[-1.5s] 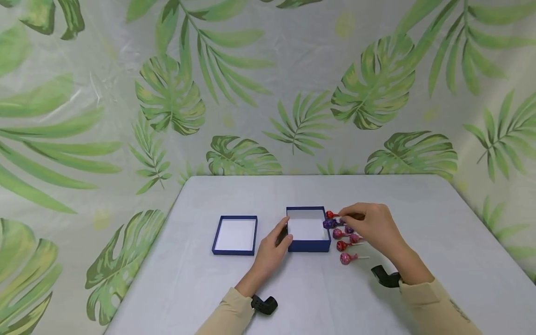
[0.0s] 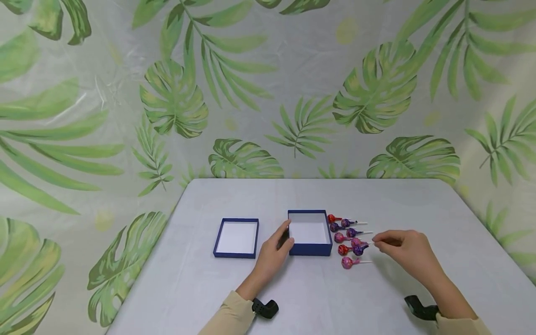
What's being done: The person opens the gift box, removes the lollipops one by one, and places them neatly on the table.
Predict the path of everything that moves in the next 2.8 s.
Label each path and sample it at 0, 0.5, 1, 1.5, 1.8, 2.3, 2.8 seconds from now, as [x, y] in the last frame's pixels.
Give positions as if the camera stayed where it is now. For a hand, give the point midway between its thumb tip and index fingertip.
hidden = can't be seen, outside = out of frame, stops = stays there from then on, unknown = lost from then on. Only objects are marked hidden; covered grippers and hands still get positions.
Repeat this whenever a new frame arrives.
right hand: [376, 241] [376, 244] [377, 248] [378, 252] stops

